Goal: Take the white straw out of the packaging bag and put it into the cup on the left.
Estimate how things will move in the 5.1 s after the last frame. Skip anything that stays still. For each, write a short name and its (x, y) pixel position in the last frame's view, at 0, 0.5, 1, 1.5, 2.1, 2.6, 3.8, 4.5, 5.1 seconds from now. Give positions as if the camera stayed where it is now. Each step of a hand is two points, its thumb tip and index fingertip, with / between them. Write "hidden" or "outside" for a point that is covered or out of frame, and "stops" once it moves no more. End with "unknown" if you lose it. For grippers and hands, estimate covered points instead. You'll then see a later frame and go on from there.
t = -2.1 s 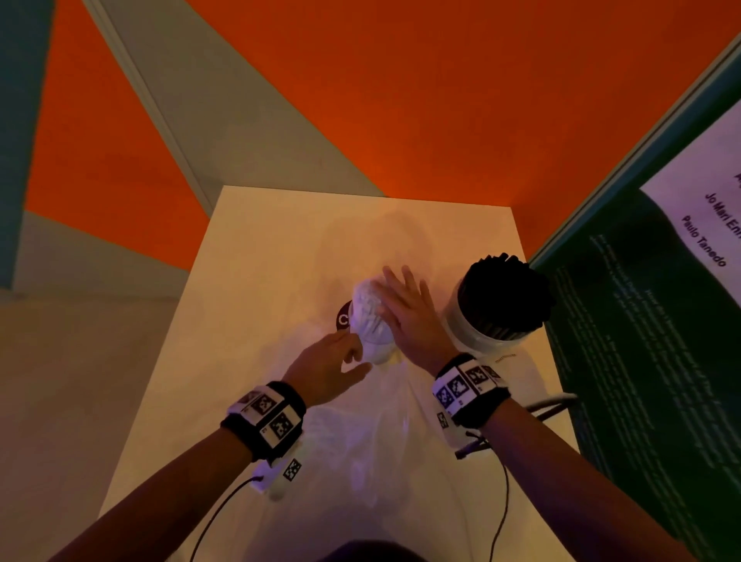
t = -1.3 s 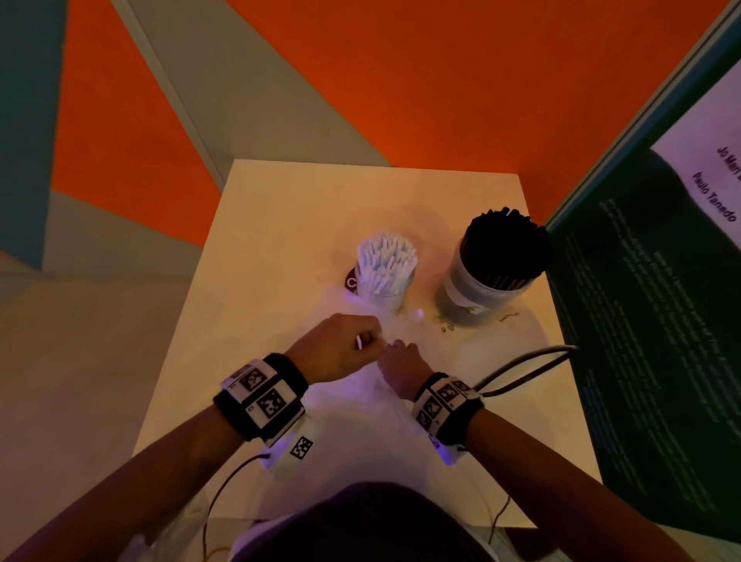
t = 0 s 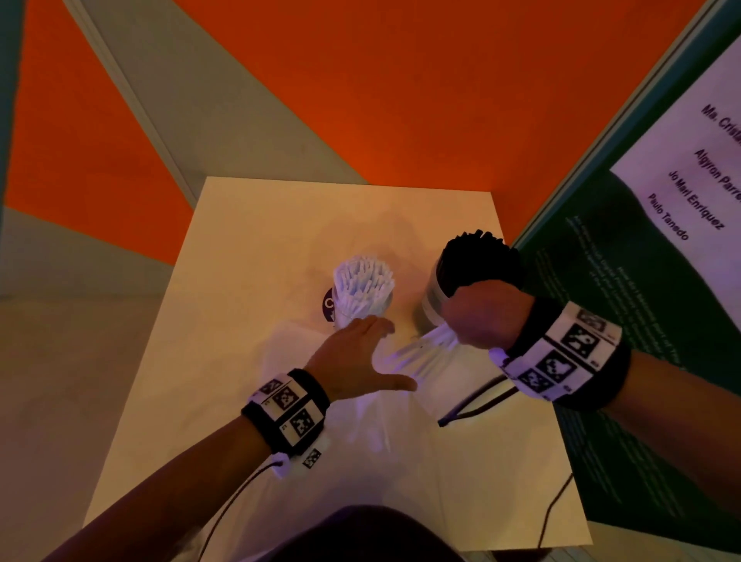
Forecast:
bunch of white straws: (431, 348) (380, 295) (363, 284) (369, 249) hidden hidden hidden hidden hidden
bunch of white straws: hidden hidden hidden hidden hidden hidden hidden (411, 324) (363, 273)
left hand: (414, 383)/(395, 334) (392, 312)/(392, 325) (381, 311)/(379, 282) (353, 319)/(354, 311) (385, 375)/(361, 375) (359, 368)/(347, 376) (362, 368)/(352, 374) (421, 346)/(417, 317) (374, 325)/(360, 290)
right hand: (455, 314)/(456, 316) (354, 254)/(352, 241) (355, 267)/(352, 258) (368, 220)/(358, 199) (416, 328)/(402, 334) (381, 442)/(378, 411) (365, 394)/(365, 391) (427, 305)/(433, 310) (348, 254)/(346, 252)

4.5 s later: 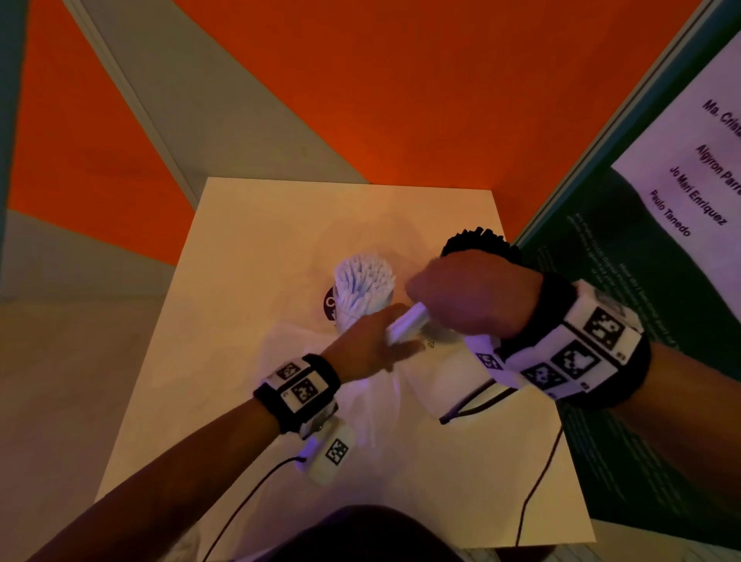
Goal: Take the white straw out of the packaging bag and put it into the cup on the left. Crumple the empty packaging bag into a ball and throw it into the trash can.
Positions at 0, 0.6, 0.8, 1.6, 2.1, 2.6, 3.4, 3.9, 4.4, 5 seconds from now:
bunch of white straws: (412, 321) (365, 271) (387, 237) hidden hidden hidden hidden hidden hidden hidden
clear plastic packaging bag: (361, 417) (361, 417) (361, 417) (361, 417) (361, 417) (361, 417) (281, 381) (281, 404) (287, 420) (285, 442)
left hand: (423, 343)/(419, 314) (376, 322)/(362, 287) (345, 348)/(324, 313) (369, 309)/(332, 241) (328, 355)/(302, 331) (297, 403)/(307, 344) (297, 454)/(292, 431) (269, 479)/(273, 442) (276, 480)/(282, 444) (270, 476)/(270, 463)
right hand: (428, 302)/(434, 307) (350, 251)/(347, 250) (381, 215)/(380, 216) (339, 298)/(343, 263) (329, 286)/(338, 254) (308, 308)/(310, 266) (312, 426)/(304, 421) (309, 445)/(293, 439) (317, 452)/(300, 442) (302, 462)/(300, 446)

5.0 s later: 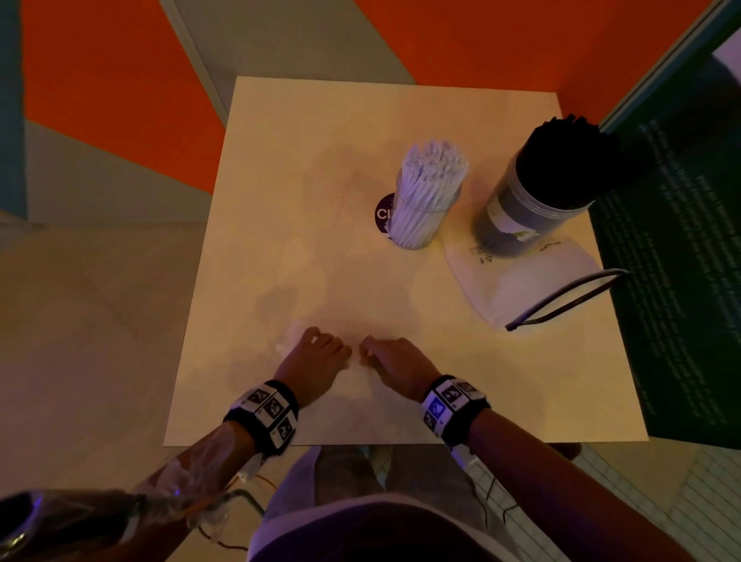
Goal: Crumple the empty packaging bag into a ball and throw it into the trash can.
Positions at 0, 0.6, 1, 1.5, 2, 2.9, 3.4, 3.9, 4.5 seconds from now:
clear plastic packaging bag: (351, 343) (363, 343) (488, 233) (609, 173) (595, 134) hidden hidden hidden hidden
printed frosted bag with black zipper: (524, 278) (524, 278) (524, 278) (524, 278) (515, 285) (509, 290) (508, 298) (507, 301) (492, 305)
clear cup of black straws: (542, 189) (542, 189) (542, 189) (550, 175) (546, 131) stops
left hand: (332, 376)/(333, 364) (345, 352)/(351, 343) (425, 289)/(421, 248) (503, 332)/(520, 307) (458, 345)/(463, 323) (445, 378)/(485, 341) (461, 363)/(466, 347) (468, 352)/(473, 339) (459, 344)/(465, 331)
right hand: (365, 363)/(361, 350) (371, 359)/(366, 349) (455, 257)/(464, 226) (547, 206)/(559, 188) (544, 175)/(551, 140) (484, 344)/(480, 335) (489, 363)/(484, 353) (475, 379)/(483, 352) (472, 371)/(480, 343)

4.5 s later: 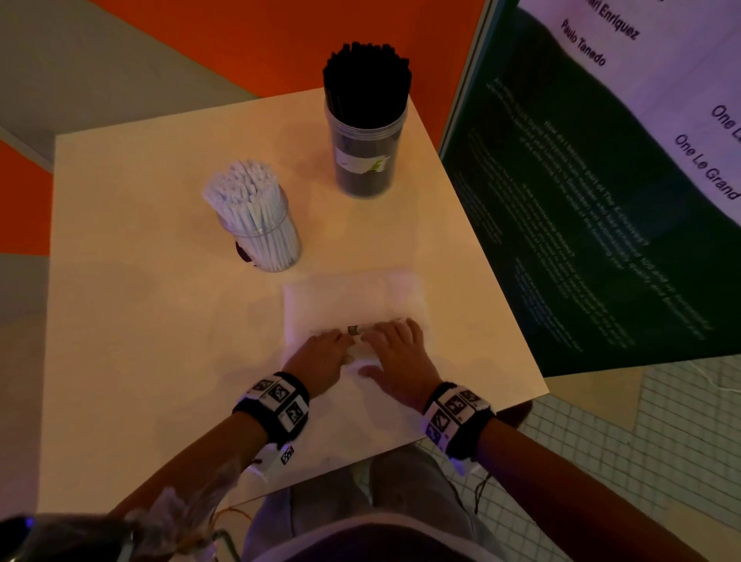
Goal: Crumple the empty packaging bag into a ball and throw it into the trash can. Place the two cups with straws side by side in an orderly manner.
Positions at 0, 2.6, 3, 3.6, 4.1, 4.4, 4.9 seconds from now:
printed frosted bag with black zipper: (354, 311) hidden (504, 391) hidden hidden hidden hidden
clear cup of white straws: (255, 217) (255, 217) (255, 217) (255, 217) (258, 213) (205, 179) (209, 169)
clear cup of black straws: (366, 120) (366, 120) (366, 120) (366, 120) (360, 106) (314, 130) (268, 130)

